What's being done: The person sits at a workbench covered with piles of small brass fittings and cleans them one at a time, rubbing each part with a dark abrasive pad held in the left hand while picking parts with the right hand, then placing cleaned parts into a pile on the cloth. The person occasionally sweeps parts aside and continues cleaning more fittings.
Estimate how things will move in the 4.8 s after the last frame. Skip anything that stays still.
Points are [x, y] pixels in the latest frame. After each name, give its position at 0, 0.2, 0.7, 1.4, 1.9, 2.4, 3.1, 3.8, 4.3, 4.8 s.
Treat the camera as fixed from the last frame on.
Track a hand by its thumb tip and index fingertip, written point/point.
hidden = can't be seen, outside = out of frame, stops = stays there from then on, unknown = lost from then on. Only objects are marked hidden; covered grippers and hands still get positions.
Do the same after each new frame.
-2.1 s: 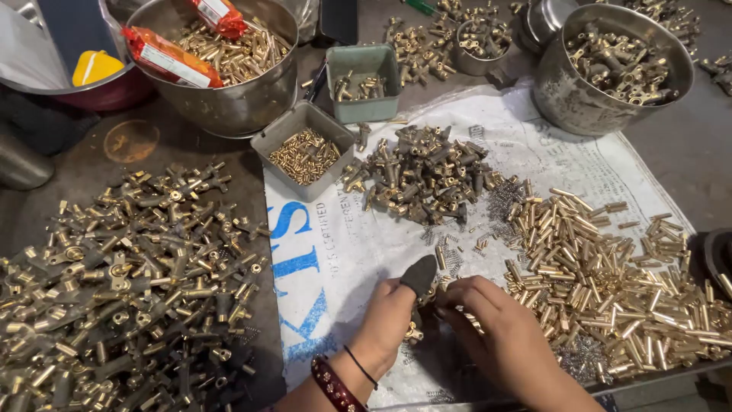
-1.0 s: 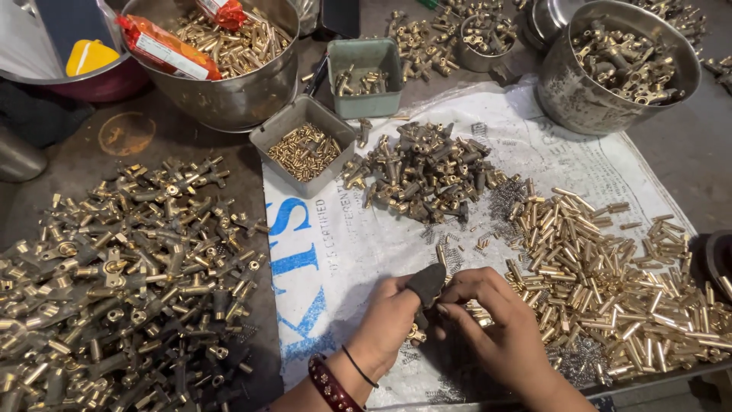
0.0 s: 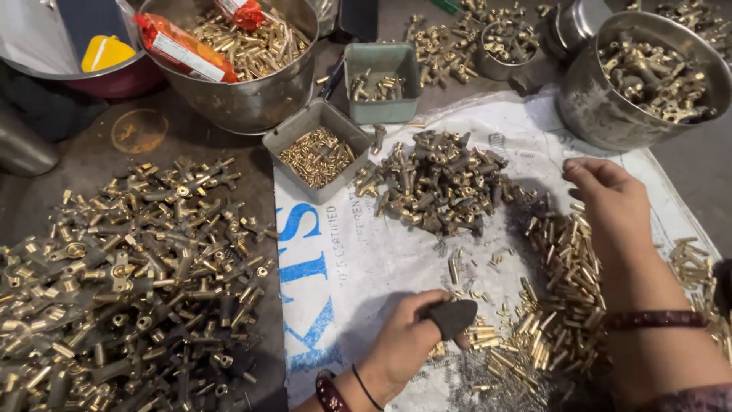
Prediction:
dark abrasive pad: [454, 316] [450, 314] [443, 304] [447, 311] [457, 325] [451, 317] [460, 337] [448, 324] [467, 353] [458, 317]
brass fitting: hidden hidden [415, 302] [423, 311] [429, 317] [435, 309] [449, 315] [440, 298] [461, 328] [446, 345]
left hand: [460, 313]/[469, 321] [461, 309]/[471, 322] [449, 304]/[455, 304] [448, 314]/[460, 311] [453, 323]/[448, 274] [449, 323]/[468, 298] [460, 332]/[465, 307] [455, 313]/[449, 296] [478, 353]/[477, 335] [460, 318]/[476, 325]
right hand: [570, 169]/[566, 165] [548, 148]/[535, 151] [505, 203]/[484, 198] [494, 273]/[497, 251] [512, 266]/[507, 250] [519, 268]/[520, 257] [481, 320]/[479, 309] [485, 318]/[488, 294] [487, 318]/[484, 304] [487, 323]/[482, 306]

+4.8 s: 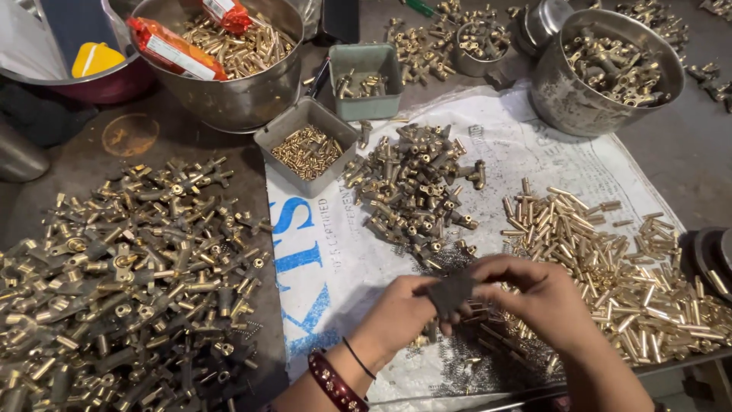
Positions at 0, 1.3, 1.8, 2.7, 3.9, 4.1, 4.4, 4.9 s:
dark abrasive pad: [451, 293] [426, 267] [438, 274] [355, 251] [460, 329] [456, 323] [447, 316] [453, 322]
left hand: [453, 293]/[467, 299] [431, 262]/[448, 270] [441, 271]/[452, 278] [340, 264]/[353, 214] [469, 323]/[470, 301] [471, 318]/[467, 295] [456, 311]/[453, 289] [458, 319]/[455, 308]
right hand: [477, 297]/[472, 281] [456, 297]/[458, 281] [459, 304]/[462, 289] [476, 257]/[480, 242] [477, 312]/[478, 296] [509, 207]/[513, 200] [489, 217]/[495, 206] [478, 290]/[469, 278]

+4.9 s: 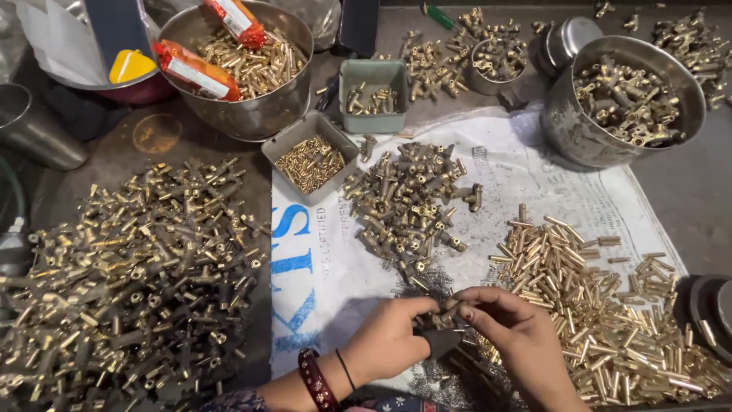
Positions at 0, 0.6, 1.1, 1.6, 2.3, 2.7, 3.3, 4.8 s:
dark abrasive pad: [440, 341] [438, 344] [427, 312] [399, 279] [419, 300] [444, 337] [411, 305] [416, 324]
brass fitting with flange: [443, 318] [440, 320] [431, 329] [409, 301] [413, 332] [435, 317] [409, 324] [414, 305]
left hand: [445, 340]/[445, 327] [438, 342]/[446, 334] [430, 313]/[445, 318] [405, 274]/[424, 306] [422, 297]/[435, 317] [431, 300]/[436, 304] [418, 300]/[431, 300] [409, 328]/[422, 309]
right hand: [471, 312]/[464, 298] [461, 320]/[462, 296] [474, 305]/[476, 276] [460, 296]/[454, 280] [433, 323]/[437, 311] [488, 273]/[491, 260] [464, 250]/[463, 237] [438, 256]/[428, 240]

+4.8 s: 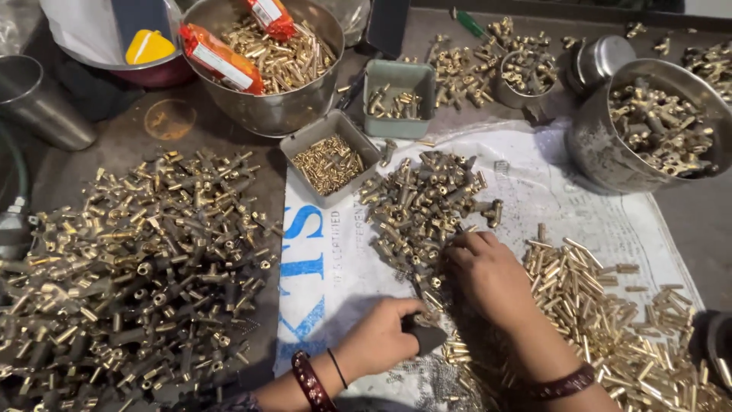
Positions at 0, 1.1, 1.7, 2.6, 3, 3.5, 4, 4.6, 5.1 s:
dark abrasive pad: [428, 338] [423, 336] [412, 322] [391, 285] [405, 291] [406, 295] [177, 230] [305, 266] [387, 289]
brass fitting with flange: [427, 318] [427, 312] [397, 346] [389, 326] [391, 332] [391, 332] [146, 228] [110, 226] [110, 226]
left hand: [421, 342]/[435, 323] [425, 337]/[432, 332] [418, 320]/[428, 330] [394, 287]/[411, 299] [396, 301]/[404, 306] [406, 295]/[414, 304] [169, 229]/[149, 209] [373, 272]/[388, 248] [376, 288]/[388, 264]
right hand: [455, 270]/[446, 252] [446, 308]/[441, 292] [437, 327]/[439, 289] [418, 313]/[419, 300] [418, 324]/[420, 310] [421, 323]/[425, 311] [413, 324]/[416, 310] [502, 315]/[502, 294] [490, 244]/[485, 226]

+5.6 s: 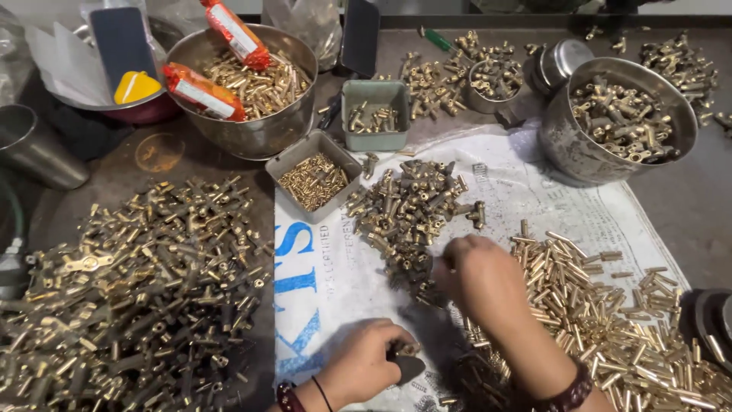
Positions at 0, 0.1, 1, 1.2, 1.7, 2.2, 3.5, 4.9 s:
dark abrasive pad: [408, 367] [408, 371] [397, 359] [404, 339] [388, 325] [398, 334] [398, 337] [364, 299]
brass fitting: [403, 348] [402, 352] [386, 334] [387, 328] [375, 311] [381, 322] [397, 321] [369, 328]
left hand: [403, 363]/[407, 346] [397, 365]/[408, 346] [408, 358]/[413, 334] [416, 337]/[414, 305] [397, 320]/[404, 291] [401, 332]/[411, 312] [389, 341]/[408, 327] [373, 296]/[387, 323]
right hand: [439, 266]/[450, 261] [390, 287]/[393, 272] [474, 290]/[474, 282] [468, 301]/[463, 290] [450, 274]/[444, 261] [424, 310]/[423, 298] [465, 263]/[456, 257] [398, 326]/[396, 315]

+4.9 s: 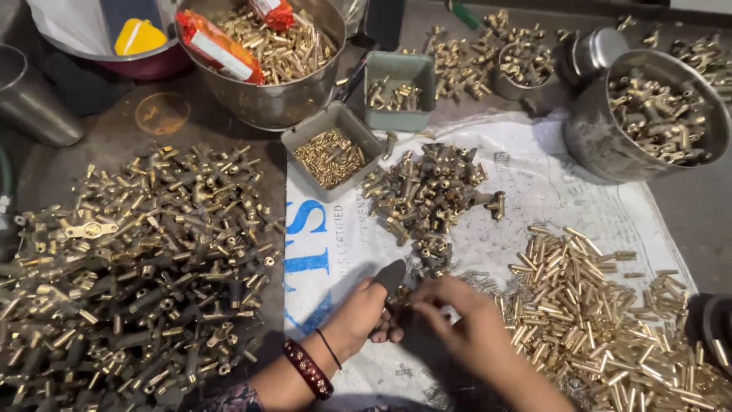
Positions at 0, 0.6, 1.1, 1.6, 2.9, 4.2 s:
dark abrasive pad: [390, 277] [407, 288] [416, 314] [409, 302] [415, 311] [405, 313]
brass fitting: [395, 307] [410, 315] [411, 288] [401, 286] [409, 295] [408, 319]
left hand: [399, 275]/[412, 303] [408, 287]/[420, 306] [421, 310]/[430, 276] [416, 298]/[428, 284] [406, 315]/[429, 303] [419, 319]/[421, 321]
right hand: [426, 308]/[425, 296] [446, 311]/[449, 299] [454, 308]/[452, 286] [449, 318]/[435, 297] [546, 223]/[556, 219] [425, 308]/[429, 298]

